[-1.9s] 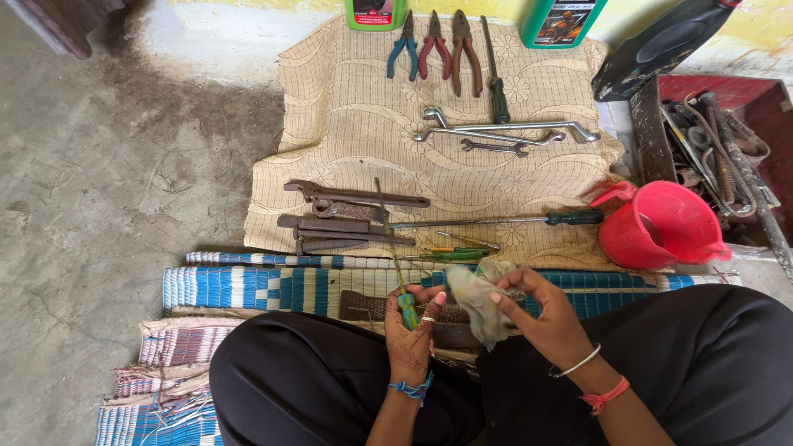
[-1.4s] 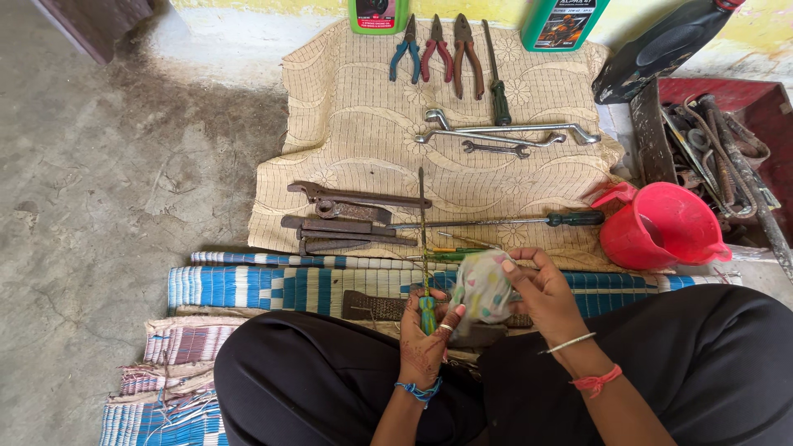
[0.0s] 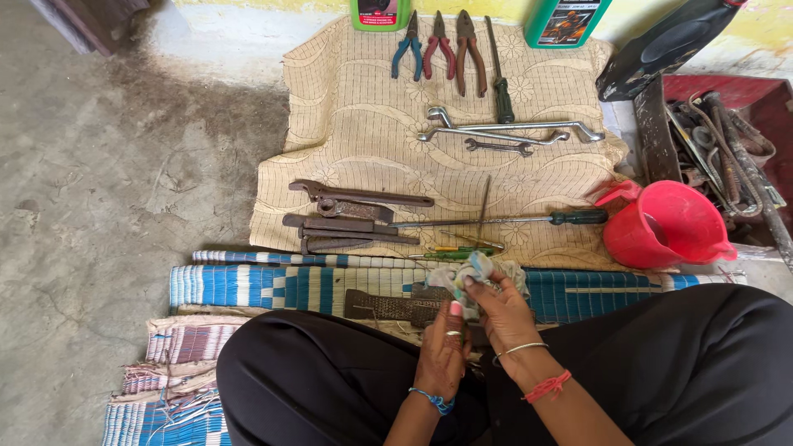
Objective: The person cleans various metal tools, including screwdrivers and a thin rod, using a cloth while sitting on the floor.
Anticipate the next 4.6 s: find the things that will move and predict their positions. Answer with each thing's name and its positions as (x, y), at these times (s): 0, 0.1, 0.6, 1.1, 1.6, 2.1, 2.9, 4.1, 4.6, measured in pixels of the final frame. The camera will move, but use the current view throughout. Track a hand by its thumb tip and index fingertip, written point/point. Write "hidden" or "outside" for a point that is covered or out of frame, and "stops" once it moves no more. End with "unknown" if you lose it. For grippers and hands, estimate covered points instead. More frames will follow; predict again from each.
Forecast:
long screwdriver with green-yellow handle: (475, 263) (485, 262) (500, 284) (501, 286) (476, 266) (495, 279) (436, 257) (433, 290) (432, 289)
small grey-blue rag: (463, 275) (467, 278) (518, 232) (563, 197) (465, 290) (520, 209) (458, 291) (464, 303) (470, 307)
left hand: (459, 324)/(466, 322) (468, 340)/(453, 300) (483, 344)/(471, 307) (482, 340)/(478, 326) (463, 331)/(449, 299) (476, 344)/(462, 305) (440, 298)/(438, 269) (443, 299)/(452, 292) (437, 299)/(445, 287)
right hand: (472, 281)/(478, 273) (472, 281)/(465, 278) (516, 230)/(505, 239) (561, 193)/(556, 189) (477, 294)/(462, 287) (517, 205)/(505, 213) (450, 303)/(438, 301) (453, 314)/(445, 312) (459, 314)/(449, 318)

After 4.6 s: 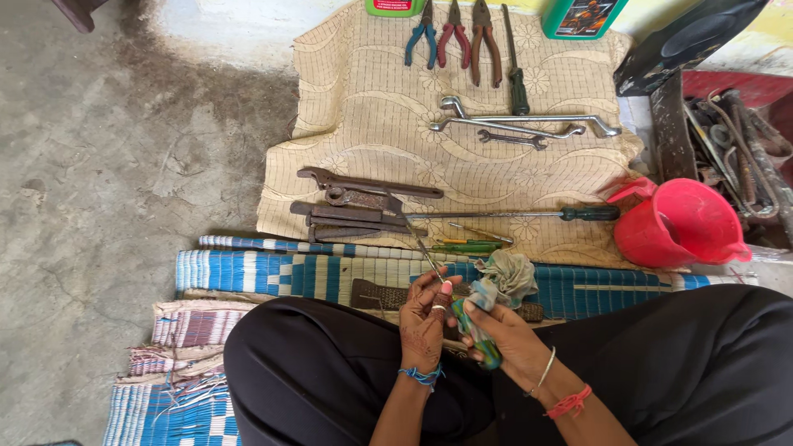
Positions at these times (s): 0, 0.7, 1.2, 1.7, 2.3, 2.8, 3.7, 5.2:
long screwdriver with green-yellow handle: (442, 280) (445, 277) (445, 276) (443, 272) (444, 273) (458, 273) (458, 278) (442, 281)
left hand: (447, 290)/(455, 278) (456, 293)/(465, 284) (456, 291)/(468, 284) (450, 289)/(464, 283) (452, 289)/(468, 284) (466, 297)/(478, 291) (467, 294)/(477, 288) (444, 286)/(463, 285)
right hand: (470, 305)/(459, 309) (457, 311)/(454, 309) (465, 306)/(459, 317) (458, 312)/(456, 307) (468, 308)/(462, 312) (469, 298)/(461, 314) (475, 302)/(469, 322) (462, 305)/(455, 305)

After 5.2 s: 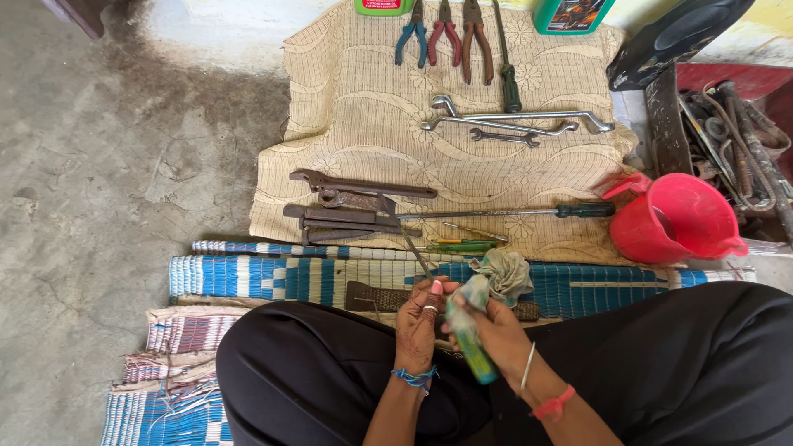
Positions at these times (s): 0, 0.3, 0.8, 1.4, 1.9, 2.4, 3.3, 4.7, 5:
long screwdriver with green-yellow handle: (435, 285) (427, 283) (424, 282) (404, 284) (414, 292) (410, 275) (378, 283) (383, 283) (385, 283)
small grey-blue rag: (467, 299) (483, 290) (444, 312) (438, 324) (452, 363) (449, 312) (476, 296) (466, 298) (464, 303)
left hand: (437, 290)/(456, 288) (426, 284)/(445, 284) (426, 283)/(443, 283) (408, 288)/(420, 290) (410, 286)/(424, 293) (422, 279)/(436, 281) (414, 281)/(405, 280) (393, 287)/(398, 277) (391, 289)/(398, 277)
right hand: (456, 309)/(449, 308) (476, 288)/(479, 280) (442, 315)/(429, 310) (446, 325)/(425, 317) (452, 359)/(431, 341) (440, 326)/(434, 306) (479, 294)/(454, 275) (453, 298)/(442, 285) (458, 291)/(439, 284)

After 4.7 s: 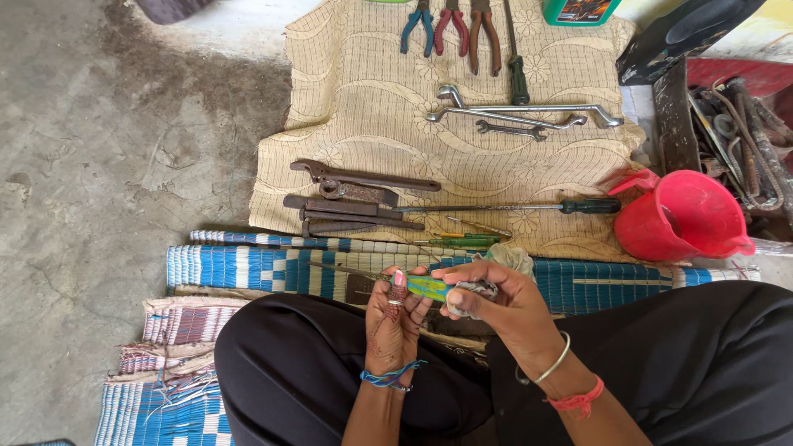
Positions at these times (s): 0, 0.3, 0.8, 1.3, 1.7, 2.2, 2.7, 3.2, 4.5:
long screwdriver with green-yellow handle: (387, 279) (388, 278) (384, 278) (401, 288) (448, 272) (467, 271) (483, 272) (481, 279) (482, 270)
small grey-blue rag: (472, 295) (470, 300) (465, 297) (477, 273) (471, 272) (472, 288) (482, 285) (469, 298) (528, 201)
left hand: (396, 282)/(401, 273) (394, 285)/(401, 272) (389, 284)/(395, 272) (414, 284)/(403, 258) (478, 318)/(431, 257) (478, 323)/(429, 257) (478, 314)/(434, 270) (467, 306)/(428, 264) (464, 292)/(440, 251)
right hand: (459, 295)/(448, 281) (464, 288)/(444, 281) (455, 283)/(442, 282) (476, 250)/(472, 265) (479, 288)/(477, 253) (469, 294)/(466, 297) (481, 273)/(469, 268) (473, 291)/(456, 288) (532, 179)/(533, 181)

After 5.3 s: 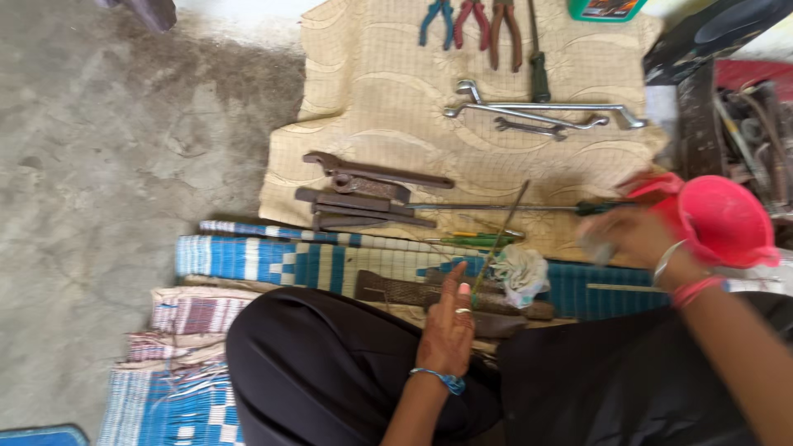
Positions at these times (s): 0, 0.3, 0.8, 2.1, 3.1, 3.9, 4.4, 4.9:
long screwdriver with green-yellow handle: (486, 265) (483, 264) (484, 262) (492, 274) (502, 282) (503, 278) (511, 290) (513, 296)
small grey-blue rag: (597, 242) (574, 298) stops
crumpled off-white patterned cloth: (520, 274) (520, 274) (541, 247) (493, 252) (554, 226) (558, 220) (566, 234) (576, 229)
left hand: (464, 298)/(462, 269) (461, 307)/(455, 270) (466, 298)/(459, 258) (476, 293)/(448, 263) (470, 309)/(462, 270) (472, 310)/(450, 268) (481, 321)/(455, 272) (487, 331)/(460, 270)
right hand: (597, 230)/(596, 228) (542, 265)/(555, 257) (553, 251)/(547, 234) (500, 226)/(487, 241) (572, 195)/(558, 217) (560, 190)/(560, 219) (572, 222)/(561, 220) (591, 217)/(570, 229)

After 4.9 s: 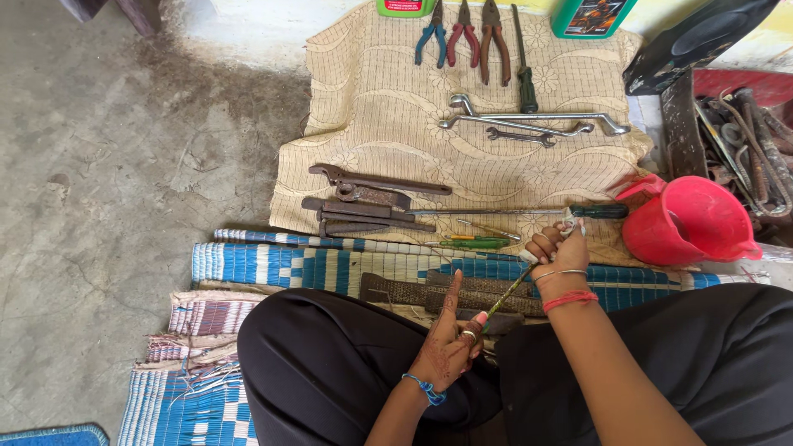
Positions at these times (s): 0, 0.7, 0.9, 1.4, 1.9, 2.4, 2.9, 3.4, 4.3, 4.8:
long screwdriver with green-yellow handle: (507, 294) (501, 290) (501, 290) (497, 288) (503, 286) (499, 277) (498, 272) (495, 274) (474, 266) (471, 265)
crumpled off-white patterned cloth: (565, 228) (563, 217) (553, 225) (553, 219) (551, 229) (545, 225) (572, 213) (573, 202) (484, 260) (487, 284)
left hand: (482, 328)/(455, 270) (478, 312)/(496, 316) (480, 311)/(497, 316) (472, 318)/(494, 313) (492, 305)/(503, 307) (478, 295)/(500, 300) (476, 291)/(497, 301) (472, 290)/(495, 304) (461, 291)/(473, 297) (458, 294)/(468, 289)
right hand: (582, 218)/(562, 230) (577, 206)/(556, 220) (582, 211)/(554, 219) (554, 205)/(548, 214) (575, 204)/(555, 219) (561, 189)/(562, 196) (591, 187)/(567, 180) (569, 175)/(561, 172) (490, 269)/(482, 253) (499, 264)/(483, 269)

